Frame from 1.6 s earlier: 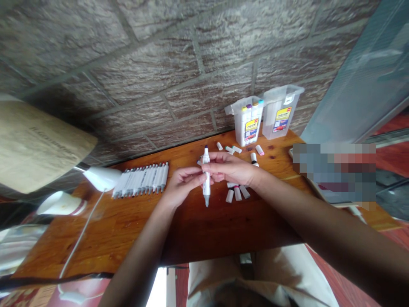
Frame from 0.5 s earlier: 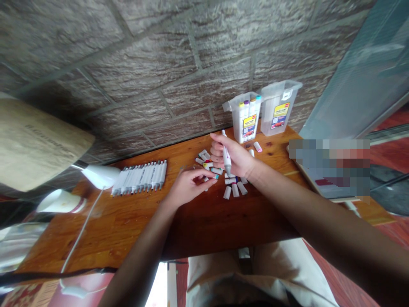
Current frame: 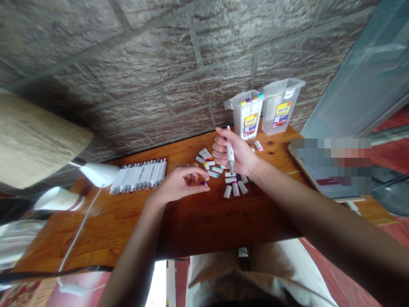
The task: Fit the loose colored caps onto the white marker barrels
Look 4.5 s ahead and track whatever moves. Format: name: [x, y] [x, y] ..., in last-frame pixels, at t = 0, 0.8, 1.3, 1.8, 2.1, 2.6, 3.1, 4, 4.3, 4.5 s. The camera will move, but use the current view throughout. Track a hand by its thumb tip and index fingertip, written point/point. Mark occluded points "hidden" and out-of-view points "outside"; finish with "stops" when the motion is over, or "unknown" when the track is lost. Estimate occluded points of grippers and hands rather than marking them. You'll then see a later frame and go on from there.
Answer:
white dual-tip marker with purple nib: [230, 151] [223, 155] [213, 167] [207, 156] [204, 155] [204, 154] [195, 150] [198, 153] stops
white marker cap with purple end: [201, 181] [216, 191] stops
left hand: [209, 188]/[208, 179] [212, 188]/[212, 179] [214, 176]/[220, 176] [210, 173]/[215, 167] [208, 171]/[212, 167] [207, 170]/[209, 166] [198, 166]/[200, 163] [200, 169]/[204, 166] [202, 171]/[206, 168] [203, 171]/[207, 169]
right hand: [214, 128]/[229, 145] [215, 124]/[217, 155] [203, 142]/[195, 166] [209, 134]/[196, 156] [205, 137]/[199, 157] [202, 152]/[196, 154] [258, 103]/[236, 144] [205, 143]/[200, 153] [202, 147]/[194, 155] [202, 147]/[193, 155]

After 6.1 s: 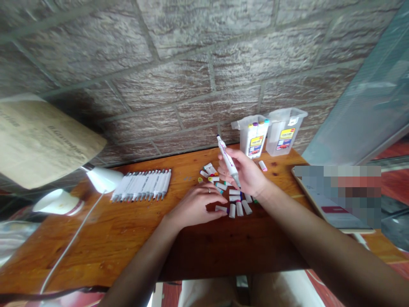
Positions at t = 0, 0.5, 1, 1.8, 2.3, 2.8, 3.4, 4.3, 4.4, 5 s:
white dual-tip marker with purple nib: [228, 161] [230, 159] [233, 155] [229, 153] [226, 158] [235, 151] [229, 158] [238, 149] [241, 147] [232, 155]
white marker cap with purple end: [221, 209] [220, 201] [203, 174] [193, 164] [196, 167] [192, 165] [199, 172] stops
left hand: [227, 213]/[230, 207] [222, 203]/[231, 193] [205, 172]/[208, 164] [189, 164]/[187, 165] [194, 166]/[191, 167] [189, 164]/[188, 165] [197, 169]/[193, 164] [201, 172]/[192, 167] [200, 172]/[192, 166] [205, 176]/[197, 165]
right hand: [225, 148]/[221, 159] [226, 148]/[221, 159] [229, 142]/[226, 152] [216, 153]/[214, 152] [209, 161]/[208, 160] [219, 151]/[219, 153] [212, 162]/[213, 159] [221, 150]/[224, 153] [225, 145]/[227, 150] [214, 160]/[216, 158]

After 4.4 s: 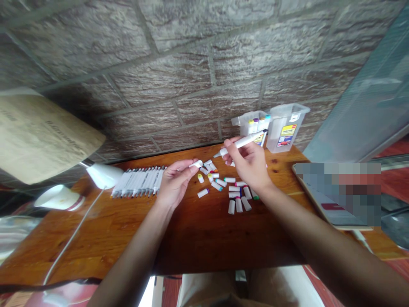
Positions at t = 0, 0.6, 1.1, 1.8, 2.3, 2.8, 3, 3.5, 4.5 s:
white dual-tip marker with purple nib: [241, 143] [232, 151] [227, 147] [221, 155] [234, 136] [227, 152] [233, 154] [241, 137] [250, 136]
right hand: [225, 141]/[227, 146] [213, 156]/[215, 154] [218, 148]/[217, 154] [217, 149]/[212, 142] [227, 137]/[220, 137] [210, 159]/[209, 156] [221, 153]/[219, 151] [231, 135]/[226, 139] [239, 136]/[236, 138]

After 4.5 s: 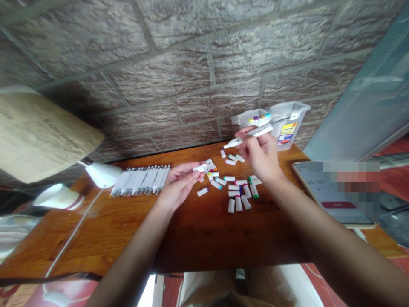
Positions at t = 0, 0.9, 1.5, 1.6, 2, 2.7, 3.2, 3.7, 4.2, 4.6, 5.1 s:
white dual-tip marker with purple nib: [249, 136] [226, 155] [227, 154] [227, 154] [228, 149] stops
white marker cap with purple end: [201, 168] [203, 169] [203, 170] [204, 171] [207, 170] [211, 174] [210, 174] [207, 172] [207, 172] [211, 175] [206, 169]
left hand: [201, 175]/[196, 165] [209, 174]/[205, 165] [209, 175]/[205, 166] [209, 175]/[206, 167] [211, 176]/[207, 167] [212, 178]/[211, 171] [211, 178]/[210, 171] [210, 178]/[208, 169] [211, 177]/[207, 169] [213, 180]/[210, 169] [211, 175]/[207, 167]
right hand: [238, 136]/[236, 138] [214, 158]/[213, 161] [212, 154]/[216, 158] [211, 153]/[216, 159] [219, 143]/[221, 161] [220, 142]/[221, 162] [221, 142]/[221, 160] [221, 142]/[221, 161] stops

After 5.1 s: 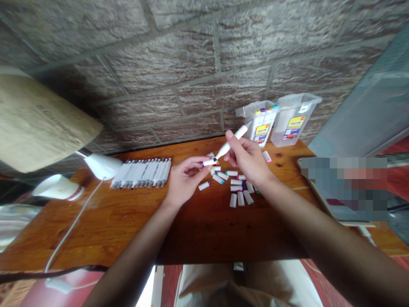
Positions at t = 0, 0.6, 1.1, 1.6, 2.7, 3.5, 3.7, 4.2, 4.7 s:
white marker cap with purple end: [208, 163] [209, 162] [204, 157] [211, 162] [213, 166] [215, 167] [216, 169] [217, 170] [217, 172]
left hand: [214, 170]/[209, 161] [209, 161]/[209, 161] [207, 161]/[207, 155] [213, 167]/[213, 159] [218, 174]/[212, 161] [217, 175]/[215, 164] [218, 177]/[216, 166] stops
right hand: [227, 133]/[226, 157] [228, 133]/[226, 157] [223, 140]/[223, 155] [223, 142]/[223, 153] [229, 132]/[224, 147] [223, 135]/[220, 150] [222, 137]/[219, 150] [219, 140]/[216, 154] [219, 141]/[216, 154]

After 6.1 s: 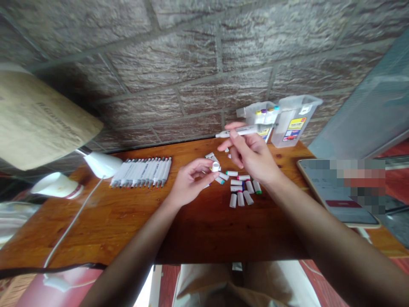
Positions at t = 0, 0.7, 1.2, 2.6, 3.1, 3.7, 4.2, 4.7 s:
white dual-tip marker with purple nib: [242, 131] [230, 141] [228, 140] [228, 143] [229, 142] stops
right hand: [231, 129]/[224, 126] [229, 136]/[230, 136] [226, 139]/[225, 139] [226, 141]/[224, 142] [226, 141]/[225, 142] [228, 139]/[226, 140] [226, 140]/[224, 141] [229, 139]/[227, 138]

